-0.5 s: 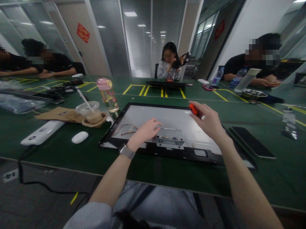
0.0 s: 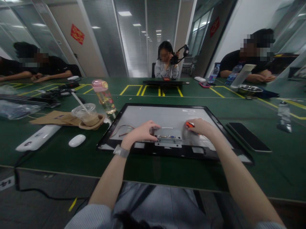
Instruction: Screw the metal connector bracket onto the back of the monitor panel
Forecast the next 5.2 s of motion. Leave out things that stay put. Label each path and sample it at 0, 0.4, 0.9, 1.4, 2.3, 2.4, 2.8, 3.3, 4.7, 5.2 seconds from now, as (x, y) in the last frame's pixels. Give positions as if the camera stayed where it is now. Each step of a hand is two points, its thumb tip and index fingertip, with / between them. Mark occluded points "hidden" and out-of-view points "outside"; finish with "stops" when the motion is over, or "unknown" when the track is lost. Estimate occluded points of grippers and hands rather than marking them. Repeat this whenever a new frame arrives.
orange and black screwdriver: (192, 127) (191, 126) (190, 126) (188, 125) (180, 120) (178, 121) (179, 121) (183, 125) stops
left hand: (158, 140)/(161, 129) (157, 141)/(160, 128) (156, 140)/(160, 128) (156, 140)/(159, 129) (161, 130)/(160, 129) stops
right hand: (190, 128)/(186, 127) (180, 145)/(175, 130) (180, 142)/(176, 133) (179, 133)/(178, 126) (175, 118)/(180, 107) (174, 119)/(178, 108) (177, 120)/(176, 111) (188, 116)/(185, 118) (181, 122)/(182, 116) (183, 118)/(181, 115)

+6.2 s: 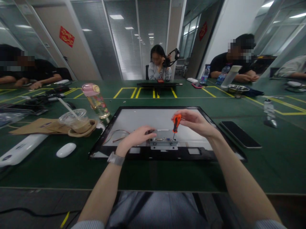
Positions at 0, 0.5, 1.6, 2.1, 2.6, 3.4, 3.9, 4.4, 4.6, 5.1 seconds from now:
orange and black screwdriver: (176, 126) (175, 128) (181, 118) (187, 128) hidden hidden hidden hidden hidden hidden
left hand: (157, 134)/(156, 131) (157, 134)/(156, 131) (157, 134)/(156, 130) (157, 135)/(155, 130) (152, 144)/(155, 130) (153, 137)/(155, 126) (152, 138)/(154, 126) (153, 142)/(155, 130) stops
right hand: (179, 123)/(175, 116) (180, 126)/(178, 120) (184, 114)/(183, 104) (186, 130)/(182, 126) (175, 145)/(169, 132) (172, 137)/(167, 126) (173, 137)/(168, 127) (175, 143)/(168, 130) stops

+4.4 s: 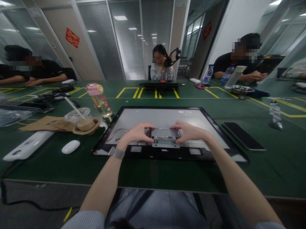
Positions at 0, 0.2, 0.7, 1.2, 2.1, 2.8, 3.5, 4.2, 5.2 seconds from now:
orange and black screwdriver: hidden hidden hidden (186, 125) (186, 125) (186, 125) (181, 117) (147, 117) (152, 124)
left hand: (154, 142)/(156, 129) (154, 143)/(157, 129) (152, 143)/(158, 130) (155, 142)/(158, 129) (154, 142)/(156, 145) (154, 142)/(154, 147) (164, 120)/(167, 117) (150, 108)/(144, 99) (157, 116)/(154, 110)
right hand: (176, 142)/(169, 130) (176, 144)/(169, 131) (176, 144)/(170, 132) (176, 145)/(169, 131) (176, 145)/(168, 131) (178, 132)/(174, 127) (179, 121)/(179, 125) (178, 126)/(175, 122) (172, 144)/(163, 131)

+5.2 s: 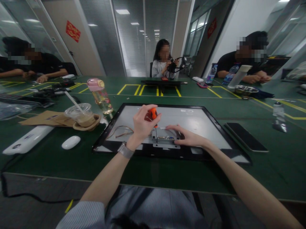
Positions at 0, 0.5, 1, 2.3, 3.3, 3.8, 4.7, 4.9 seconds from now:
left hand: (160, 114)/(157, 107) (161, 115)/(159, 109) (163, 117)/(161, 112) (156, 111)/(161, 112) stops
right hand: (174, 143)/(165, 129) (173, 143)/(165, 130) (173, 142)/(165, 129) (170, 142)/(163, 129) (175, 141)/(169, 144) (178, 140)/(173, 141) (176, 142)/(174, 145) (177, 143)/(174, 146)

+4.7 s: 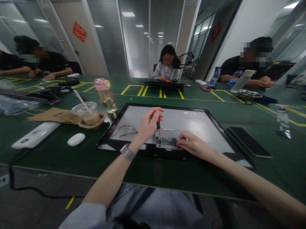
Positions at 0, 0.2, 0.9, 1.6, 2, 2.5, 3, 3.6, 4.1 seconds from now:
left hand: (159, 111)/(164, 113) (159, 111)/(164, 113) (165, 116)/(168, 115) (161, 113)/(167, 111) (162, 113)/(168, 112) (158, 112)/(164, 110) (159, 112)/(165, 113) (163, 115)/(167, 115) (160, 112)/(164, 113)
right hand: (179, 144)/(177, 146) (180, 144)/(177, 147) (186, 144)/(178, 146) unknown

